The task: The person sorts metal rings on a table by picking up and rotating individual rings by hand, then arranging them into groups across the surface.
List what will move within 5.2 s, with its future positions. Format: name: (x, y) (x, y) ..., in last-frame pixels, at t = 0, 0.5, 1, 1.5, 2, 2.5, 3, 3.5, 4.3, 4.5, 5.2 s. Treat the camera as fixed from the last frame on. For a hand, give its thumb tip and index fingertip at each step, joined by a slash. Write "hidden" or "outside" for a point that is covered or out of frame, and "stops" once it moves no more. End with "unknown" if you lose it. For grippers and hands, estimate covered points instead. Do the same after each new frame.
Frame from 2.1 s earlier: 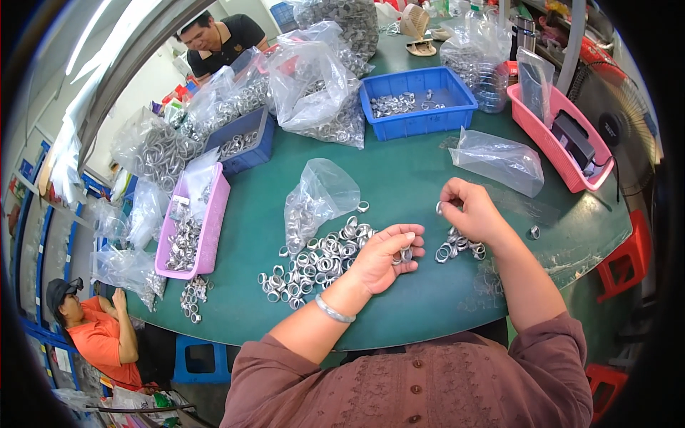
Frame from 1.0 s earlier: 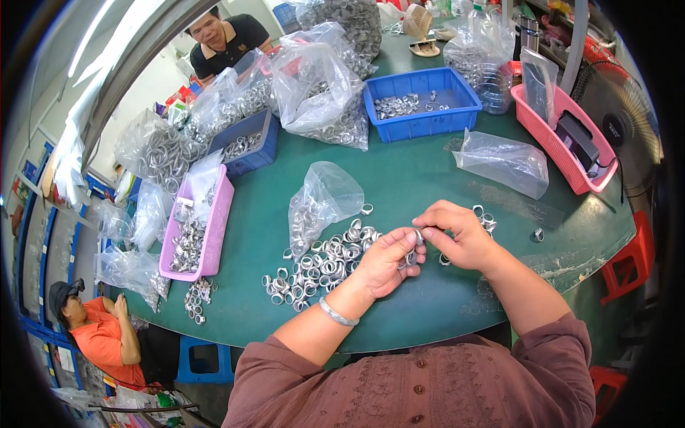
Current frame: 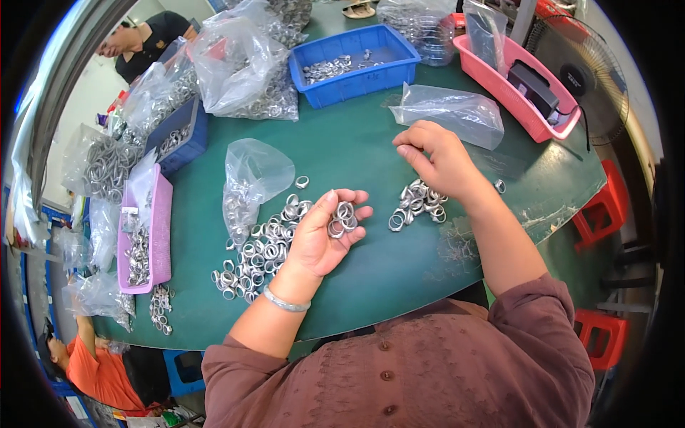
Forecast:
handful of silver rings: (341, 223) (343, 226) (356, 234) (345, 224) (352, 229) (346, 224) (343, 228) (353, 228) (351, 228) (348, 226) (348, 223)
silver metal ring: hidden (400, 191) (370, 205) (349, 199) hidden hidden hidden hidden hidden hidden hidden
silver metal ring: hidden hidden hidden hidden (367, 197) (352, 203) hidden hidden hidden hidden hidden
silver metal ring: hidden hidden hidden hidden hidden hidden (402, 191) (364, 206) (362, 205) (356, 196) (357, 201)
left hand: (331, 193)/(351, 190) (343, 202)/(352, 192) (357, 203)/(372, 213) (338, 196)/(362, 192) (349, 201)/(365, 200) (338, 201)/(360, 190) (343, 203)/(354, 197) (354, 203)/(362, 191) (349, 198)/(361, 197) (348, 202)/(358, 195) (347, 204)/(356, 187)
right hand: (399, 153)/(399, 145) (407, 196)/(404, 189) (374, 206)/(367, 198) (411, 211)/(399, 197) (380, 201)/(375, 195) (411, 172)/(403, 163) (408, 193)/(402, 188) (375, 207)/(363, 199) (372, 202)/(350, 186) (378, 194)/(356, 171) (375, 201)/(357, 187)

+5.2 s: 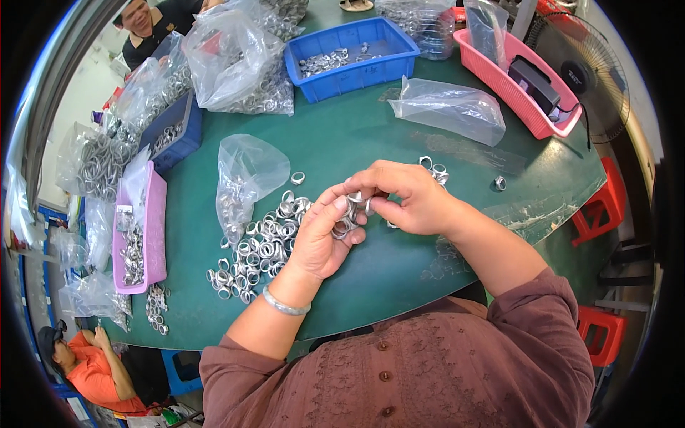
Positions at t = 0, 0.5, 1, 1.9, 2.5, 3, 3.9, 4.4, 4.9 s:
silver metal ring: (368, 207) (370, 192) (360, 203) hidden hidden hidden hidden hidden hidden
silver metal ring: hidden hidden hidden (408, 148) (378, 193) (343, 204) (347, 215) (356, 219) hidden
silver metal ring: hidden hidden hidden hidden hidden hidden hidden (380, 193) (355, 198)
left hand: (344, 201)/(354, 183) (347, 203)/(368, 194) (350, 207)/(358, 191) (347, 221)/(341, 200) (374, 211)/(370, 182) (340, 197)/(350, 183) (340, 194)/(362, 184) (349, 193)/(368, 191) (337, 194)/(364, 185)
right hand: (373, 198)/(354, 184) (376, 188)/(373, 184) (371, 200)/(367, 192) (411, 155)/(408, 150) (375, 189)/(367, 178) (418, 176)/(407, 169) (416, 210)/(404, 194) (392, 194)/(393, 189) (403, 197)/(396, 185)

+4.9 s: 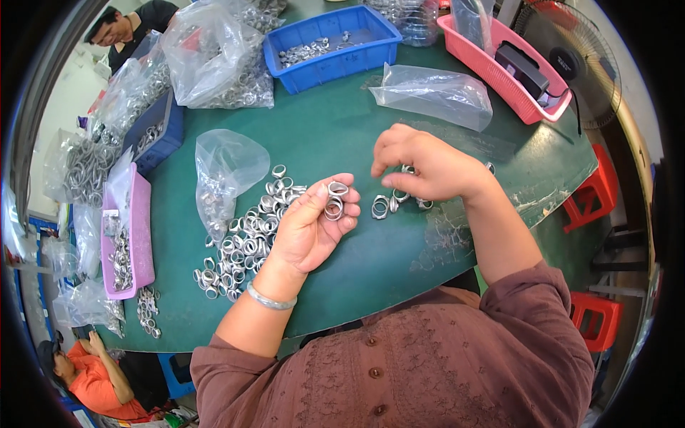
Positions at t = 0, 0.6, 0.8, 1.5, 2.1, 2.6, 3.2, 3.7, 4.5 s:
handful of silver rings: (334, 205) (326, 211) (327, 211) (331, 212) (332, 210) (332, 216) (342, 223) (340, 226) (334, 217)
silver metal ring: (379, 209) (373, 205) (360, 193) hidden hidden hidden hidden hidden hidden
silver metal ring: hidden hidden (375, 190) (363, 184) (334, 194) hidden hidden hidden hidden
silver metal ring: hidden hidden hidden hidden (377, 205) (361, 191) (352, 192) (350, 191) (347, 185)
left hand: (319, 186)/(346, 176) (327, 191)/(337, 182) (342, 193)/(349, 192) (331, 189)/(347, 180) (320, 189)/(343, 181) (327, 189)/(343, 189) (342, 197)/(356, 196) (346, 198)/(350, 199) (332, 185)/(349, 195)
right hand: (387, 186)/(379, 174) (385, 212)/(378, 199) (373, 203)/(366, 184) (364, 198)/(335, 163) (388, 199)/(373, 182) (372, 206)/(356, 186) (365, 204)/(347, 188) (360, 200)/(342, 190) (355, 187)/(339, 184)

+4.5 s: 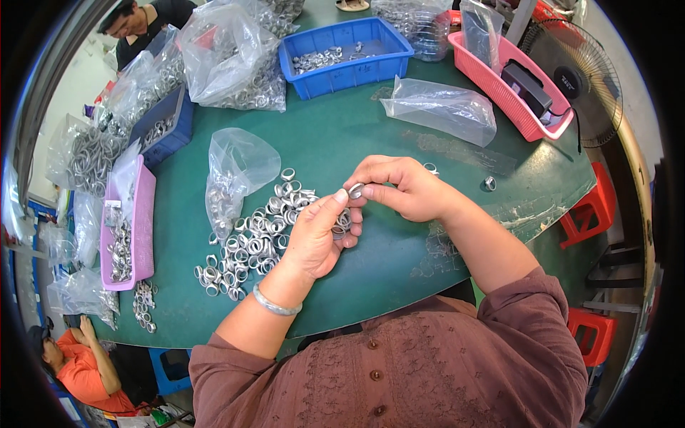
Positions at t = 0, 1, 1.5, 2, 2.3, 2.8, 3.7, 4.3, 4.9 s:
silver metal ring: (355, 192) (363, 196) (477, 171) hidden hidden hidden hidden hidden hidden
silver metal ring: hidden hidden hidden hidden hidden hidden (400, 169) (358, 183) hidden
left hand: (341, 190)/(357, 201) (350, 199)/(360, 204) (341, 199)/(351, 197) (343, 198)/(344, 191) (341, 201)/(339, 192) (329, 207)/(329, 195) (363, 204)/(359, 179) (352, 187)/(359, 163) (356, 186)/(364, 172)
right hand: (363, 193)/(348, 189) (368, 196)/(348, 183) (483, 174)/(480, 167) (497, 192)/(490, 190) (455, 143)/(455, 140) (372, 103)/(359, 91) (405, 165)/(401, 162) (383, 170)/(370, 154) (380, 179)/(365, 159)

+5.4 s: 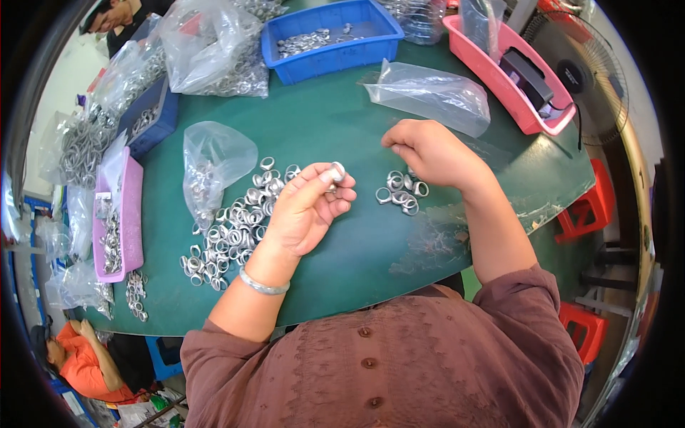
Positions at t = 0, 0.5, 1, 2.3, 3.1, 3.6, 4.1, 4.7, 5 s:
handful of silver rings: (333, 187) (332, 205) (340, 207) (337, 210) (336, 208) (330, 195) (340, 206) (334, 196) (341, 205)
silver metal ring: hidden (389, 185) (355, 185) hidden hidden hidden hidden hidden hidden
silver metal ring: hidden hidden hidden (378, 181) (354, 182) (335, 178) hidden hidden hidden
silver metal ring: (383, 195) (383, 195) (383, 195) (383, 195) (383, 195) (369, 187) (354, 174) hidden hidden
left hand: (328, 174)/(339, 173) (340, 185)/(350, 176) (344, 181)/(355, 172) (346, 185)/(354, 182) (343, 175)/(353, 185) (327, 169)/(337, 178) (342, 176)/(353, 174) (319, 173)/(343, 168) (338, 178)/(354, 178)
right hand: (396, 144)/(387, 136) (394, 179)/(393, 176) (370, 190)/(367, 182) (388, 184)/(385, 173) (369, 187)/(363, 169) (380, 198)/(377, 188) (359, 187)/(353, 162) (417, 179)/(405, 166) (402, 178)/(397, 171)

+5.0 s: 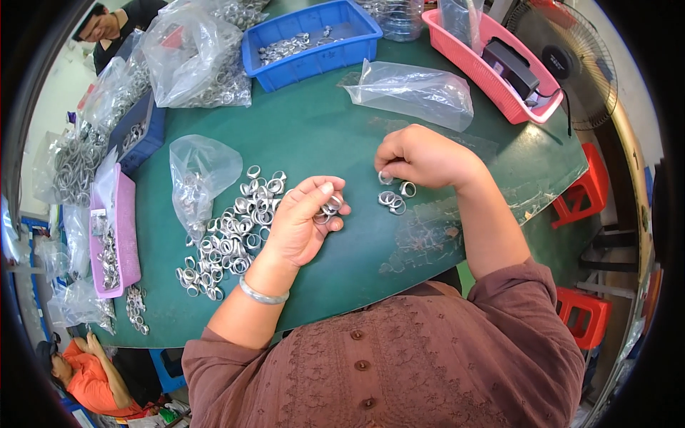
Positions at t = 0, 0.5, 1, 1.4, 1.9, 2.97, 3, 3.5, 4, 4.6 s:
silver metal ring: (385, 177) (349, 192) (330, 193) hidden hidden hidden hidden hidden hidden hidden
silver metal ring: hidden hidden (396, 168) (388, 166) (367, 162) (325, 187) (326, 187) hidden hidden hidden
silver metal ring: hidden hidden hidden hidden (378, 160) (347, 168) (346, 168) (337, 180) (334, 182) hidden
left hand: (322, 183)/(338, 181) (340, 190)/(348, 187) (318, 183)/(328, 184) (322, 184)/(334, 183) (325, 184)/(340, 180) (316, 176)/(337, 167) (313, 174)/(337, 166) (322, 179)/(342, 180) (316, 175)/(342, 181) (302, 173)/(321, 180)
right hand: (388, 177)/(382, 171) (369, 169)/(358, 162) (402, 179)/(401, 162) (399, 170)/(391, 160) (375, 171)/(370, 151) (349, 182)/(333, 144) (349, 182)/(333, 144) (344, 191)/(320, 153) (339, 189)/(323, 142) (397, 213)/(388, 184)

